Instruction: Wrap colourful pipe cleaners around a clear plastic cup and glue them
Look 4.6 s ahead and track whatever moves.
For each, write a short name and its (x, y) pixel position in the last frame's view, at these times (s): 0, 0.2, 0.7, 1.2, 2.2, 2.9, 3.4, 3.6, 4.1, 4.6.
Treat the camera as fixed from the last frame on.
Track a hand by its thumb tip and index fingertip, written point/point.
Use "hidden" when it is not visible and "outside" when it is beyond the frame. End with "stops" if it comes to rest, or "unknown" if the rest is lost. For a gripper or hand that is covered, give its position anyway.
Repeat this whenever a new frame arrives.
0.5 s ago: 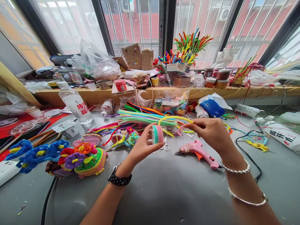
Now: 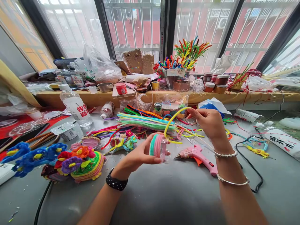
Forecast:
clear plastic cup wrapped in pink and teal pipe cleaners: (158, 148) (159, 143) (152, 137) (143, 133) (150, 138) (153, 139) (154, 142) (155, 140) (157, 141) (157, 143)
yellow pipe cleaner: (177, 113) (178, 113) (176, 121) (172, 133) (165, 145) (164, 128) (178, 113) (180, 112) (166, 136) (166, 137)
left hand: (164, 161)/(165, 137) (166, 158)/(160, 132) (160, 144)/(151, 126) (153, 137)/(137, 121) (155, 142)/(151, 127) (157, 144)/(154, 128) (161, 148)/(153, 128) (162, 148)/(153, 128) (162, 148)/(156, 128) (162, 149)/(158, 130)
right hand: (188, 110)/(188, 121) (184, 116)/(186, 126) (185, 126)/(188, 136) (184, 152)/(195, 156) (155, 137)/(158, 142) (160, 128)/(162, 132) (178, 115)/(180, 118) (180, 113)/(181, 116) (167, 132)/(164, 135) (164, 133)/(165, 138)

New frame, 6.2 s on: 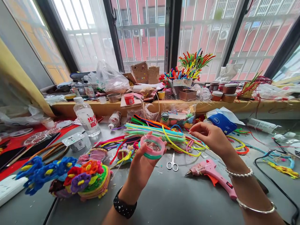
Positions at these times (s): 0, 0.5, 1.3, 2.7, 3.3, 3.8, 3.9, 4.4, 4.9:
clear plastic cup wrapped in pink and teal pipe cleaners: (152, 147) (150, 144) (149, 145) (166, 172) (170, 172) (163, 169) (164, 168) (163, 168) (157, 155)
yellow pipe cleaner: (177, 148) (177, 148) (177, 148) (178, 135) (175, 145) (177, 145) (178, 145) (179, 146) (168, 138)
left hand: (146, 142)/(151, 132) (144, 138)/(148, 135) (143, 139)/(149, 135) (158, 170)/(177, 155) (164, 168)/(181, 157) (155, 160)/(175, 152) (154, 161)/(174, 152) (154, 160)/(177, 155) (148, 147)/(163, 142)
right hand: (190, 132)/(190, 132) (195, 132)/(195, 131) (182, 137)/(181, 134) (176, 133)/(175, 133) (171, 134)/(171, 139) (179, 132)/(180, 139) (181, 132)/(181, 141) (200, 123)/(198, 129) (200, 126)/(201, 130)

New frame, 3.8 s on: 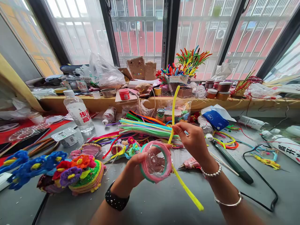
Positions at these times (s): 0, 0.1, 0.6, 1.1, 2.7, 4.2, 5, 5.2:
clear plastic cup wrapped in pink and teal pipe cleaners: (156, 161) (157, 161) (156, 160) (151, 148) (156, 143) (153, 141) (167, 148) (168, 150)
yellow pipe cleaner: (171, 139) (172, 139) (173, 140) (161, 132) (152, 129) (161, 137) stops
pink hot glue gun: (193, 164) (193, 164) (193, 164) (193, 164) (193, 164) (202, 165) (209, 139) (207, 140)
left hand: (148, 153)/(168, 146) (147, 154)/(168, 146) (147, 153)/(170, 148) (141, 140)/(157, 136) (150, 137)/(157, 136) (150, 138)/(152, 137) (162, 144)/(170, 144) (163, 145)/(170, 144)
right hand: (173, 127)/(174, 134) (175, 127)/(175, 135) (194, 119)/(192, 124) (194, 122)/(196, 126) (158, 150)/(160, 149) (202, 171)/(208, 172) (201, 150)/(214, 142) (199, 151)/(213, 143)

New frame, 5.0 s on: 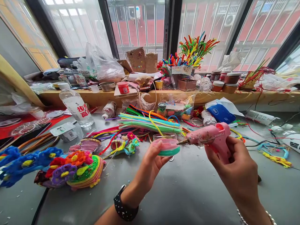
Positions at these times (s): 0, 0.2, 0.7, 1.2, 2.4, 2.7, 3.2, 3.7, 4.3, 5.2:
left hand: (162, 140)/(170, 140) (163, 141)/(171, 140) (162, 142)/(169, 139) (164, 144)/(169, 140) (162, 144)/(166, 137) (162, 143)/(165, 138) (160, 142)/(165, 137) (159, 142)/(165, 138) (158, 141)/(164, 138) (156, 140)/(165, 137)
right hand: (205, 147)/(219, 139) (202, 148)/(218, 140) (201, 147)/(217, 139) (205, 148)/(213, 152) (208, 148)/(216, 148) (210, 148)/(217, 149) (211, 148)/(219, 150) (211, 147)/(219, 149) (211, 148)/(219, 149) (213, 148)/(220, 152)

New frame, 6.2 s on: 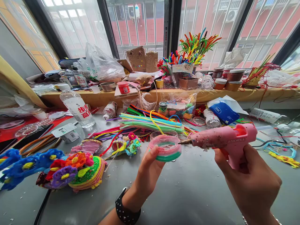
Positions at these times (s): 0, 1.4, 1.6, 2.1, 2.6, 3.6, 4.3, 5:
clear plastic cup wrapped in pink and teal pipe cleaners: (165, 146) (165, 146) (165, 146) (165, 146) (164, 145) (164, 146) (132, 129) (128, 127)
pink hot glue gun: (230, 138) (230, 137) (230, 136) (232, 137) (236, 135) (235, 134) (208, 158) (192, 168)
left hand: (157, 143)/(168, 137) (155, 144)/(167, 137) (155, 143)/(168, 137) (153, 143)/(164, 135) (153, 143)/(164, 135) (152, 143)/(164, 132) (117, 127)/(135, 117) (114, 127)/(131, 118)
right hand: (217, 149)/(232, 161) (221, 148)/(235, 164) (222, 150)/(237, 164) (222, 149)/(234, 162) (222, 147)/(229, 155) (223, 146)/(228, 149) (204, 155)/(212, 163) (158, 132)/(158, 129)

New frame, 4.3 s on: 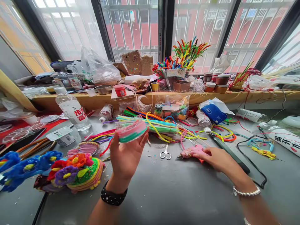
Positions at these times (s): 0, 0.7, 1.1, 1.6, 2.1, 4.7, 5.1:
clear plastic cup wrapped in pink and teal pipe cleaners: (131, 129) (127, 128) (141, 138) (145, 140) (147, 144) (142, 172) (153, 139)
yellow pipe cleaner: (158, 134) (155, 130) (187, 107) (169, 104) (171, 112) (182, 153) (204, 168)
pink hot glue gun: (197, 153) (183, 159) stops
left hand: (118, 127)/(133, 119) (115, 128)/(130, 119) (125, 133)/(145, 128) (131, 135)/(149, 128) (133, 140)/(154, 132) (127, 157)/(161, 149) (144, 136)/(157, 132)
right hand: (196, 153)/(204, 159) (155, 133)/(155, 130) (173, 123)/(168, 126) (166, 125)/(162, 128) (166, 125)/(160, 126) (175, 159)/(177, 169) (195, 136)/(193, 144)

